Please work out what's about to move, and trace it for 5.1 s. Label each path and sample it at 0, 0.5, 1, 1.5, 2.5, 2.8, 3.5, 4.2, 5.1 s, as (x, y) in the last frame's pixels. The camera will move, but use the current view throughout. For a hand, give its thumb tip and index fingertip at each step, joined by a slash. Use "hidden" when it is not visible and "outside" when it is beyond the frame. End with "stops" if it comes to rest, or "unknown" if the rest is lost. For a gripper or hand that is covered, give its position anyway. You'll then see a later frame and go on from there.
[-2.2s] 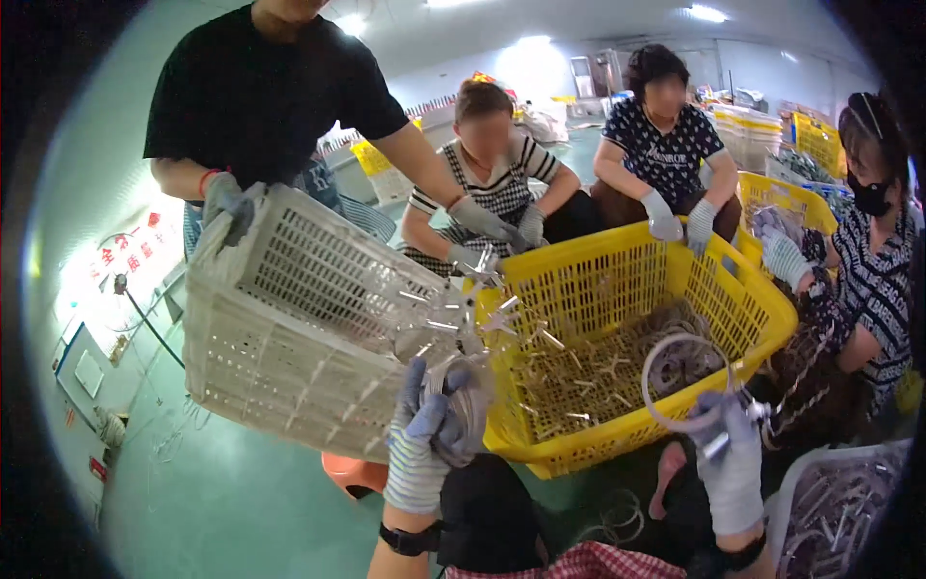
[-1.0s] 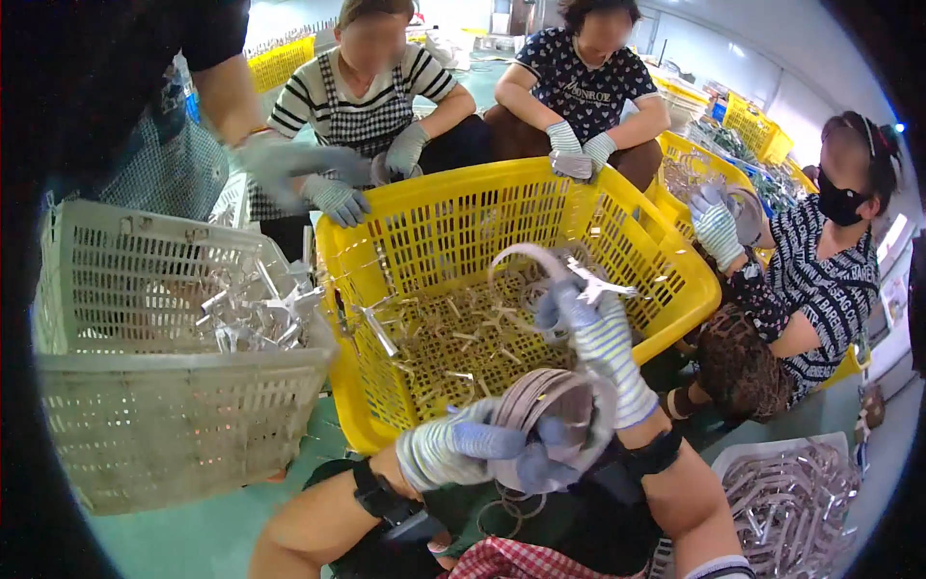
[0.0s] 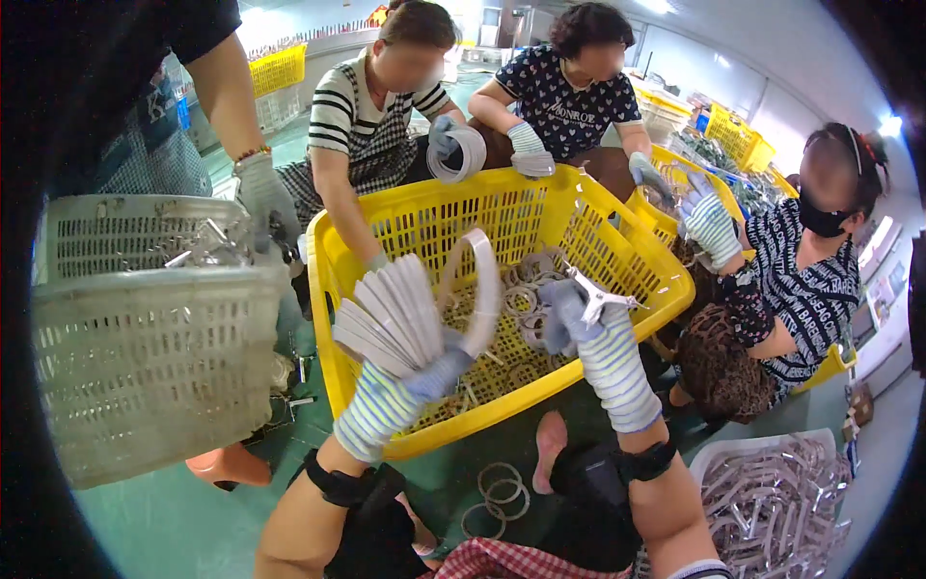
stack of pale plastic rings: (394, 318) (375, 315) (368, 298) (360, 300) (361, 326) (360, 331) (365, 323) (378, 325) (454, 364)
three-pronged metal holder: (593, 298) (541, 353) (527, 356) (544, 335) (517, 348) (497, 348) (514, 350) (522, 349) (561, 358)
pale plastic ring: (470, 294) (430, 300) (435, 311) (461, 305) (490, 295) (478, 318) (499, 318) (509, 318) (562, 360)
left hand: (461, 362)/(459, 343) (377, 311)/(392, 315) (394, 325)/(402, 317) (427, 371)/(418, 331) (468, 390)/(421, 302) (466, 382)/(435, 331) (470, 381)/(433, 320) (463, 370)/(441, 309) (498, 423)/(497, 404)
right hand: (559, 295)/(548, 298) (544, 376)/(541, 345) (532, 381)/(536, 354) (550, 349)/(548, 337) (533, 345)/(497, 379) (504, 354)/(493, 366) (536, 352)/(497, 384) (555, 346)/(496, 388) (515, 372)/(495, 344)

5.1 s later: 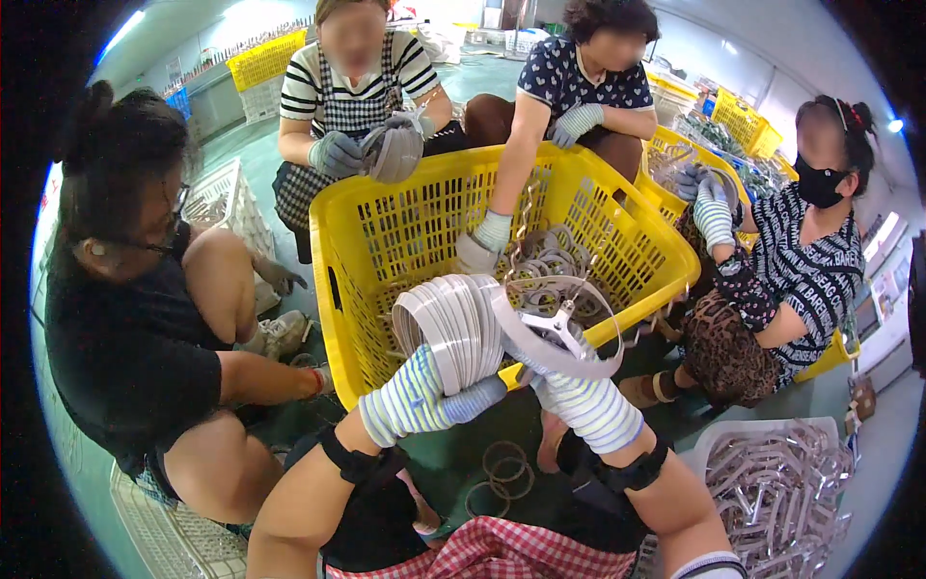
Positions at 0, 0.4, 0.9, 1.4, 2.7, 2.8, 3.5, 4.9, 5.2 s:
stack of pale plastic rings: (449, 330) (427, 312) (359, 285) (342, 268) (329, 275) (329, 275) (359, 291) (441, 329) (431, 319)
three-pronged metal holder: (557, 324) (572, 322) (579, 295) (529, 318) (554, 286) (553, 288) (535, 299) (562, 334) (571, 332)
pale plastic ring: (558, 327) (579, 316) (586, 291) (513, 316) (533, 279) (534, 281) (527, 286) (568, 326) (577, 323)
pale plastic ring: hidden (494, 315) (438, 257) (430, 278) (487, 244) (486, 242) (501, 249) (610, 305) (618, 300)
left hand: (492, 390)/(492, 372) (483, 371)/(490, 342) (431, 315)/(438, 306) (387, 285)/(404, 278) (414, 310)/(407, 254) (401, 298)/(393, 247) (434, 321)/(428, 266) (485, 396)/(490, 394) (481, 378)/(491, 357)
right hand: (510, 337)/(491, 311) (529, 324)/(516, 291) (536, 309)/(536, 304) (535, 341)/(532, 312) (549, 297)/(546, 303) (551, 296)/(547, 310) (540, 309)/(524, 321) (505, 341)/(501, 299) (512, 334)/(509, 322)

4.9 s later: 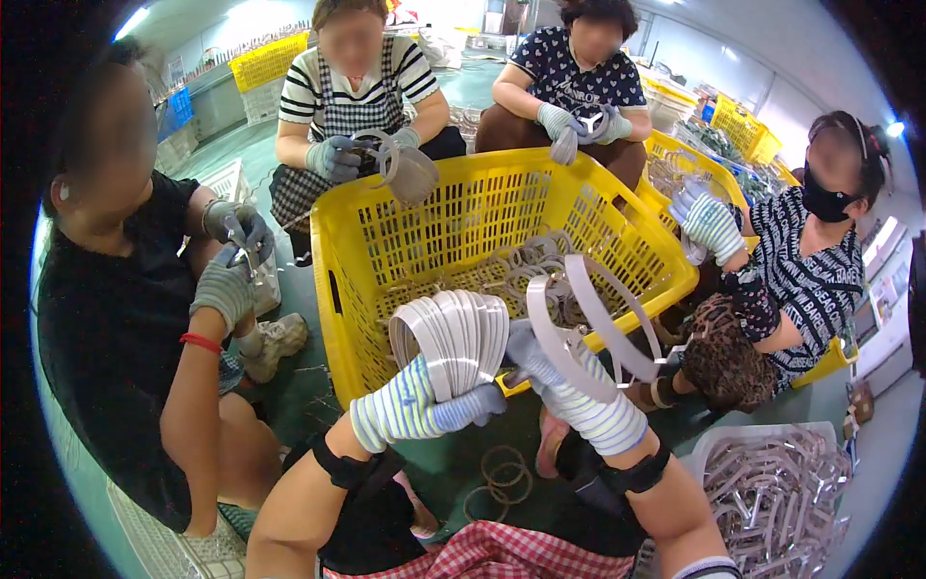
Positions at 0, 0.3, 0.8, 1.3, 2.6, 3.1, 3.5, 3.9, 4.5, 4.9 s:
stack of pale plastic rings: (449, 340) (438, 330) (378, 300) (346, 281) (343, 289) (355, 291) (359, 290) (343, 288) (343, 295) (345, 297)
three-pronged metal holder: (567, 345) (577, 343) (585, 317) (531, 332) (541, 330) (558, 314) (564, 319) stops
pale plastic ring: (573, 337) (582, 334) (600, 303) (511, 325) (526, 328) (545, 310) (546, 310) (536, 321) stops
pale plastic ring: (615, 317) (623, 312) (618, 266) (474, 315) (485, 320) (508, 295) (512, 289) (500, 300) (504, 302) (507, 293)
pale plastic ring: hidden (499, 328) (481, 299) (430, 275) (450, 295) (469, 276) (482, 273) (470, 284) (471, 286) (483, 278)
left hand: (492, 407)/(497, 404) (488, 388)/(498, 368) (453, 342)/(448, 339) (388, 282)/(399, 307) (405, 311)/(408, 321) (436, 335)/(439, 294) (437, 332)/(438, 292) (422, 332)/(424, 314) (429, 347)/(428, 321) (438, 348)/(439, 314)
right hand: (511, 352)/(508, 309) (518, 345)/(515, 332) (563, 321)/(556, 319) (523, 354)/(522, 318) (544, 351)/(546, 335) (560, 327)/(554, 320) (570, 320)/(560, 321) (569, 322)/(574, 344) stops

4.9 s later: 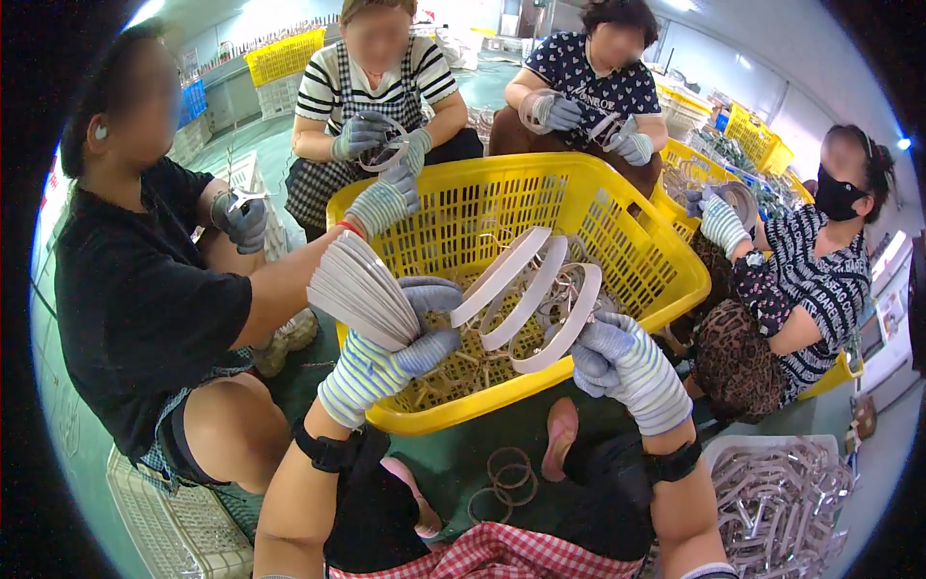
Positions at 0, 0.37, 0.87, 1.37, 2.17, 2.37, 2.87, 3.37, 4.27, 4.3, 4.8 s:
stack of pale plastic rings: (362, 291) (366, 291) (375, 296) (333, 285) (356, 288) (358, 288) (336, 295) (343, 286) (342, 295) stops
three-pronged metal holder: (584, 324) (588, 330) (579, 334) (583, 296) (552, 323) (555, 324) (541, 326) (530, 301) (532, 316) stops
pale plastic ring: (558, 318) (561, 324) (555, 329) (570, 283) (536, 312) (537, 313) (526, 315) (515, 297) (517, 310) stops
pale plastic ring: (524, 292) (527, 299) (521, 307) (540, 257) (500, 292) (502, 292) (488, 303) (484, 282) (484, 292) stops
pale plastic ring: (501, 276) (502, 281) (495, 290) (521, 238) (478, 280) (478, 279) (469, 294) (466, 266) (463, 274) (461, 273) (455, 272)
left hand: (454, 345)/(455, 311) (453, 342)/(451, 306) (446, 336)/(450, 324) (395, 281)/(402, 268) (422, 302)/(428, 290) (425, 305)/(429, 298) (424, 296)/(405, 260) (434, 299)/(418, 268) (437, 323)/(413, 272) (439, 322)/(412, 273) (420, 306)/(413, 276)
right hand: (589, 323)/(593, 349) (591, 325)/(595, 358) (583, 329)/(586, 362) (595, 308)/(584, 313) (563, 332)/(555, 330) (564, 345)/(558, 317) (559, 347)/(551, 311) (559, 329)/(541, 299) (551, 344)/(546, 307) (552, 344)/(544, 307) (554, 343)/(539, 303)

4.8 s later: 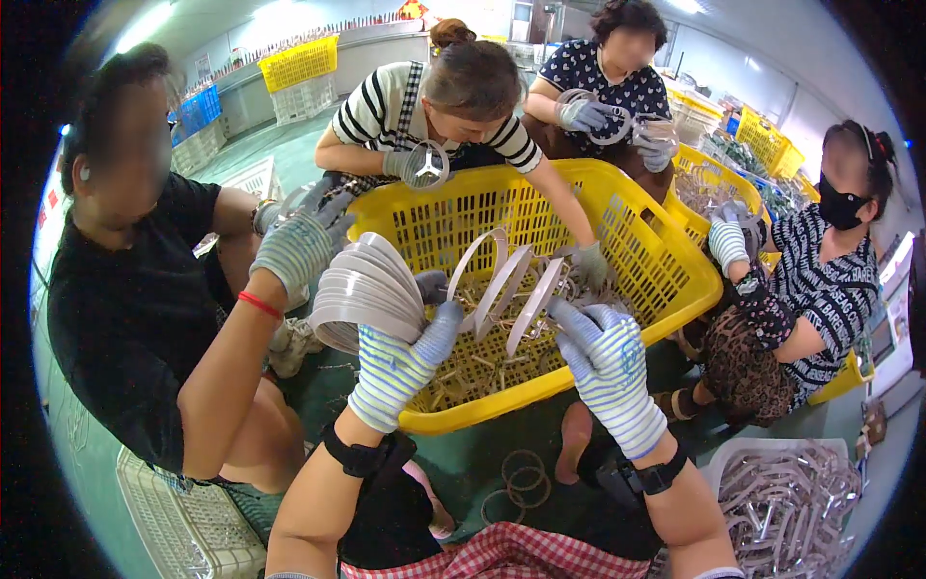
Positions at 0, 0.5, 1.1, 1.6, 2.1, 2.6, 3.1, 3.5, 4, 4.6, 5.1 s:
stack of pale plastic rings: (368, 294) (360, 298) (384, 268) (360, 255) (365, 260) (357, 259) (522, 307) (704, 489) (691, 536) (690, 544) (695, 524)
three-pronged metal holder: (550, 314) (564, 312) (694, 345) (814, 542) outside hidden hidden hidden hidden hidden hidden
pale plastic ring: (534, 307) (546, 302) (688, 325) (814, 532) outside hidden hidden hidden hidden hidden hidden
pale plastic ring: (502, 292) (519, 276) (682, 287) (812, 508) (754, 566) hidden hidden hidden hidden hidden hidden
pale plastic ring: (477, 275) (499, 254) (677, 259) (808, 489) (752, 549) hidden hidden hidden hidden hidden hidden
left hand: (445, 307)/(438, 279) (420, 287)/(418, 269) (440, 262)/(440, 247) (429, 259)/(433, 238) (419, 267)/(423, 238) (397, 274)/(409, 245) (550, 344)/(569, 309) (702, 541)/(718, 528) outside outside outside/(740, 540)
right hand: (570, 343)/(556, 305) (584, 319)/(565, 313) (707, 358)/(685, 364) (821, 557)/(819, 536) outside (822, 533)/(828, 520) outside outside outside outside outside

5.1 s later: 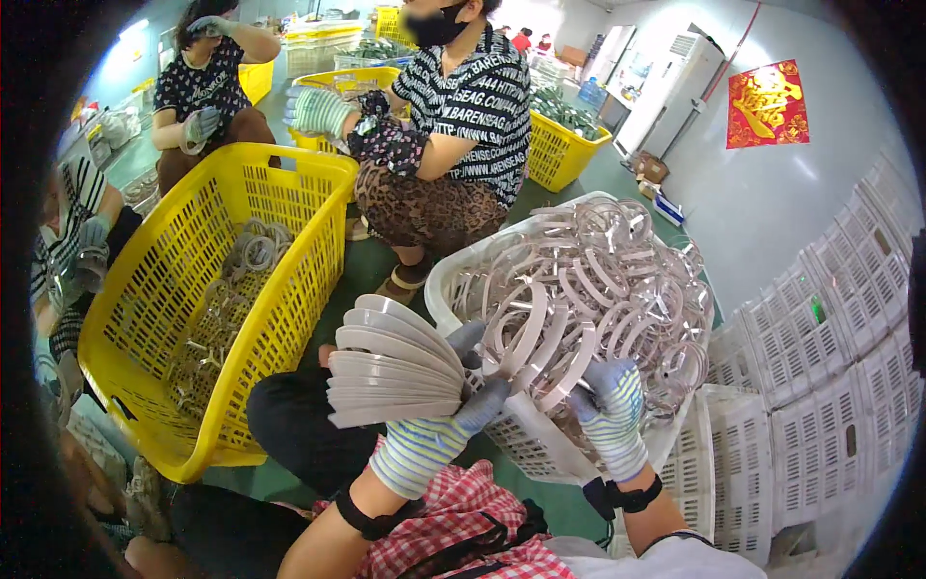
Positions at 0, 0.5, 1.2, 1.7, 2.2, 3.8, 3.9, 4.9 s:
stack of pale plastic rings: (395, 365) (390, 352) (130, 302) (97, 359) (83, 369) (108, 352) (107, 353) (136, 337)
three-pronged metal holder: hidden hidden hidden hidden hidden (159, 337) (159, 336) (184, 277)
left hand: (504, 391)/(475, 339) (485, 390)/(467, 347) (169, 279)/(197, 271) (118, 295)/(135, 294) (92, 316)/(111, 316) (118, 317)/(133, 312) (122, 320)/(135, 316) (168, 335)/(168, 307)
right hand: (573, 389)/(580, 363) (565, 387)/(572, 365) (646, 353)/(651, 344) (170, 192)/(172, 200) (209, 311)/(215, 314) (177, 332)/(179, 316) (178, 332)/(177, 315) (169, 308)/(168, 312)

